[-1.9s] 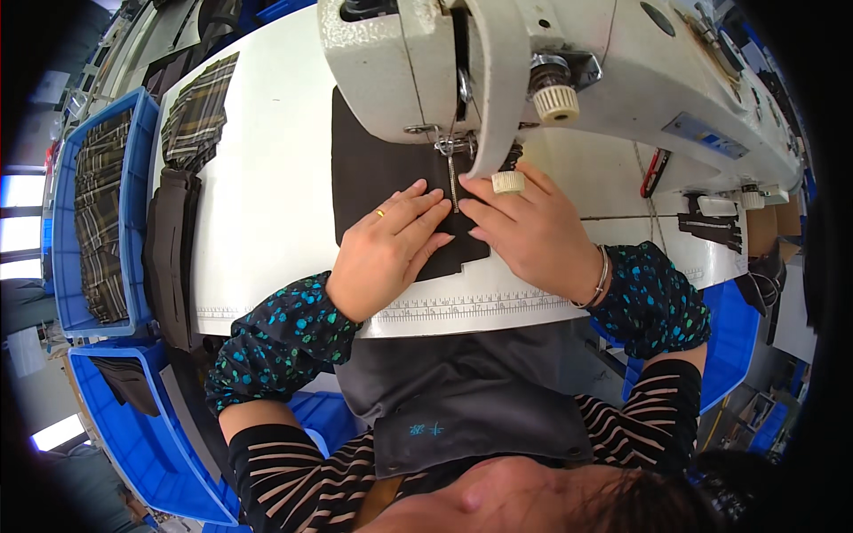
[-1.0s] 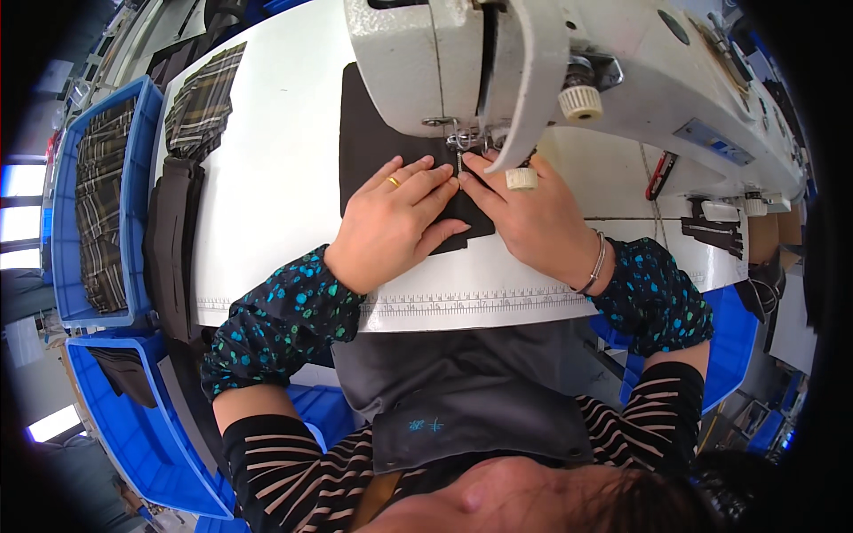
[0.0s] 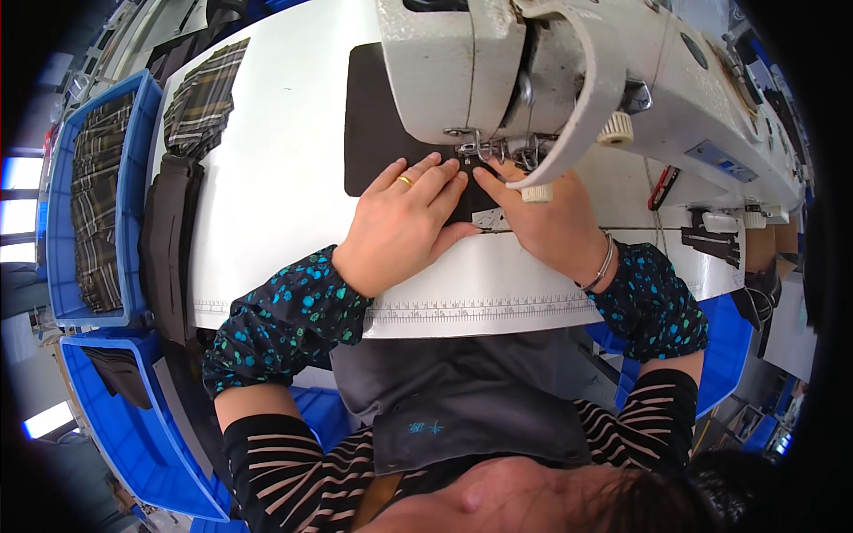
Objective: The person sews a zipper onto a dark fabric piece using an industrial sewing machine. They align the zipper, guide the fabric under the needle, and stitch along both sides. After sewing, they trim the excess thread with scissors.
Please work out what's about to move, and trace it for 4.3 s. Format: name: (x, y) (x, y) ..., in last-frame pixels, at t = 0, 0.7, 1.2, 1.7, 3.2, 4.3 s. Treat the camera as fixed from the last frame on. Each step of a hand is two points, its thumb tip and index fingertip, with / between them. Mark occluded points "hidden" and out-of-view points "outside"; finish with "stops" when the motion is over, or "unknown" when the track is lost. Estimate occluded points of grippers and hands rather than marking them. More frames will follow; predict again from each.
dark fabric piece with zipper: (426, 149) (425, 144) (424, 147) (425, 146) (546, 177) (561, 180)
right hand: (502, 199)/(480, 172) (519, 194)/(506, 167) (485, 207)/(473, 167) (484, 207)/(474, 169) unknown

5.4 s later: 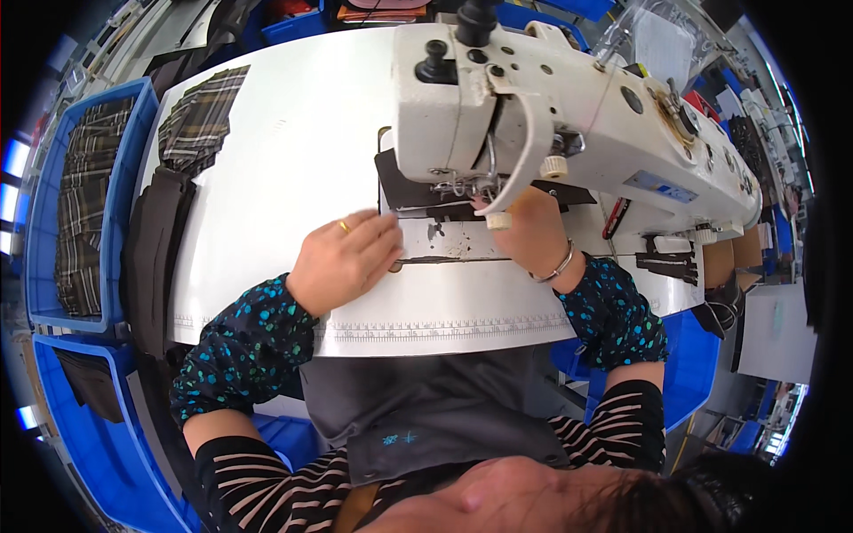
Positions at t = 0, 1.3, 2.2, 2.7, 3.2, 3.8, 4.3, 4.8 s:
left hand: (393, 254)/(398, 233) (410, 174)/(433, 149) (415, 239)/(427, 217) (423, 234)/(436, 207) (428, 230)/(439, 204) (427, 230)/(442, 204) (418, 236)/(439, 202) (402, 231)/(423, 200)
right hand: (489, 219)/(497, 219) (488, 218)/(474, 195) (466, 242)/(459, 211) (692, 195)/(691, 181) (745, 203)/(746, 196) (755, 201)/(751, 200) (751, 219)/(744, 207) (730, 227)/(729, 217)

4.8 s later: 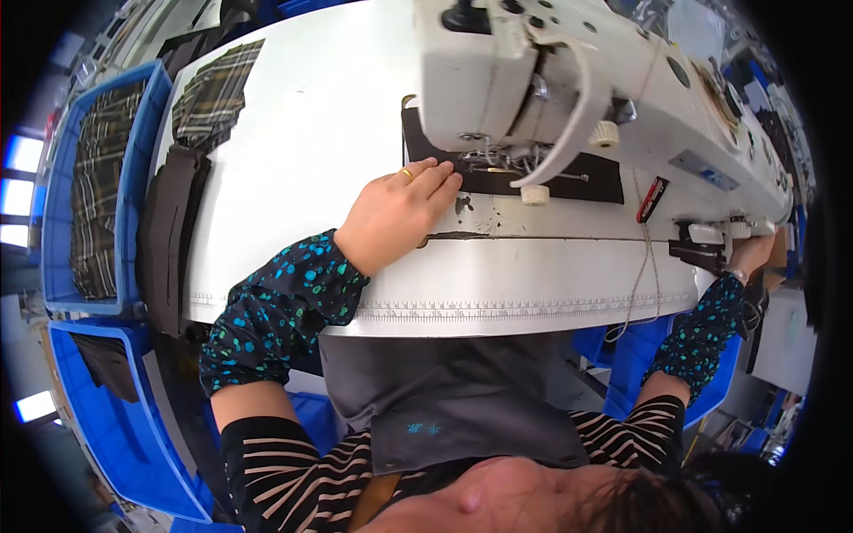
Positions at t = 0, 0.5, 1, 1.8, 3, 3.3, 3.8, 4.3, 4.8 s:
dark fabric piece with zipper: (507, 176) (507, 159) (506, 161) (518, 168) (533, 171) (508, 254) (500, 257) stops
left hand: (423, 210)/(447, 176) (417, 191)/(435, 172) (408, 188)/(431, 177) (442, 198)/(444, 182) (441, 199)/(445, 175) (440, 217)/(444, 183) (450, 250)/(445, 182) stops
right hand: (765, 222)/(764, 211) (507, 193)/(501, 180) (474, 187)/(471, 178) (488, 189)/(479, 173) (508, 194)/(507, 175) (492, 249)/(481, 212) (480, 265)/(467, 191) (478, 261)/(480, 194) (476, 258)/(478, 190)

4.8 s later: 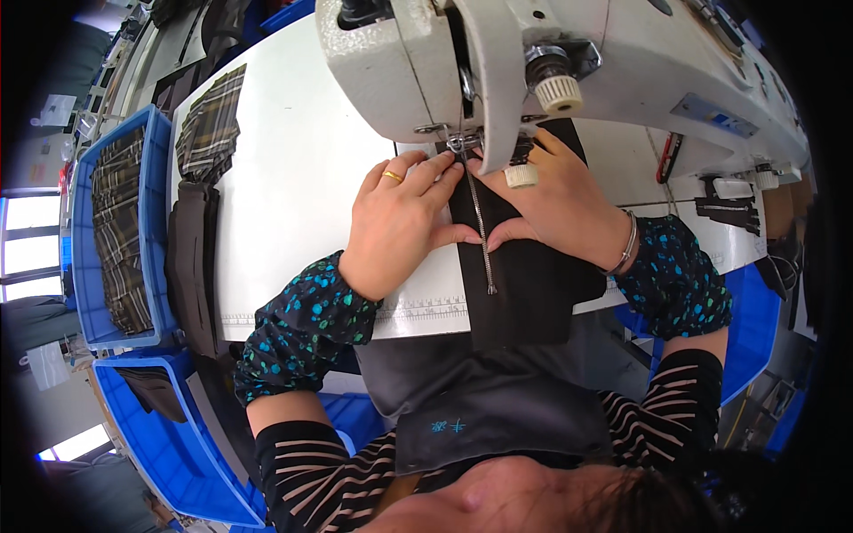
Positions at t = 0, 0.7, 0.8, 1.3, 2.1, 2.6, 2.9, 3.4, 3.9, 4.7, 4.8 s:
dark fabric piece with zipper: (517, 243) (514, 237) (515, 237) (522, 212) (518, 221) (533, 204) (530, 204) (513, 221) (517, 217) (517, 214) (515, 205)
left hand: (468, 236)/(457, 165) (464, 231)/(451, 161) (463, 229)/(451, 159) (435, 275)/(436, 259) (469, 312)/(467, 305) (483, 315)/(475, 308) (482, 313)/(470, 313) (454, 327)/(450, 325) (442, 286)/(440, 251) (473, 285)/(465, 209) (470, 272)/(464, 196)
right hand: (495, 247)/(487, 175) (497, 244)/(470, 154) (496, 243)/(482, 166) (502, 316)/(487, 278) (579, 256)/(576, 175) (567, 299)/(546, 282) (569, 302)/(552, 287) (508, 277)/(501, 230) (492, 290)/(480, 228) (496, 285)/(484, 216) (494, 274)/(481, 204)

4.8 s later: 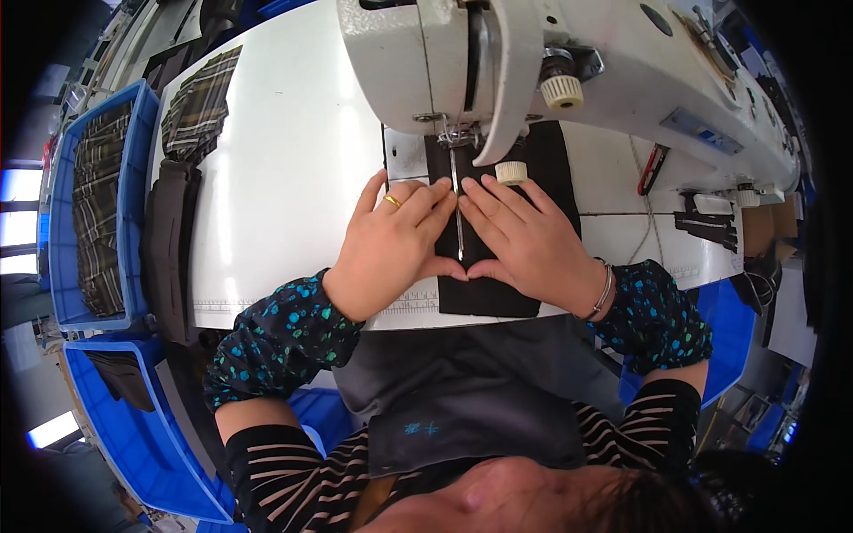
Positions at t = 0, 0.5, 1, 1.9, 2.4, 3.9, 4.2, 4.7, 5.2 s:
dark fabric piece with zipper: (500, 207) (496, 183) (495, 183) (489, 157) (485, 153) (480, 150) (479, 152) (489, 163) (512, 196)
left hand: (451, 270)/(450, 194) (452, 235)/(445, 161) (445, 254)/(444, 201) (448, 200)/(445, 163) (452, 198)/(446, 162) (449, 197)/(440, 168) (450, 199)/(446, 161) (448, 194)/(444, 161) (447, 197)/(439, 161)
right hand: (475, 274)/(467, 203) (469, 237)/(471, 184) (473, 239)/(460, 169) (471, 214)/(470, 170) (480, 208)/(469, 163) (475, 196)/(467, 157) (485, 184)/(484, 161) (498, 162)/(506, 152) (483, 243)/(496, 206)

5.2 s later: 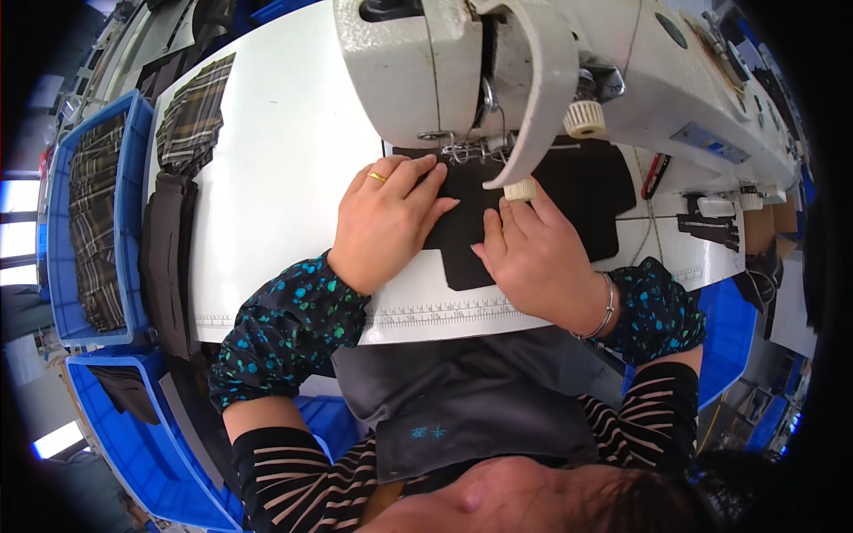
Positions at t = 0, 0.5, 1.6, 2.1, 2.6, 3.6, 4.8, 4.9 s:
left hand: (448, 205)/(438, 169) (449, 233)/(440, 171) (455, 239)/(440, 174) (453, 238)/(441, 171) (456, 239)/(442, 172) (460, 245)/(437, 174) (456, 233)/(434, 165) (457, 233)/(434, 165)
right hand: (485, 250)/(497, 214) (471, 238)/(476, 192) (455, 165)/(481, 142) (472, 176)/(486, 155) (479, 199)/(470, 167) (468, 225)/(483, 181) (464, 220)/(475, 164) (465, 220)/(474, 164)

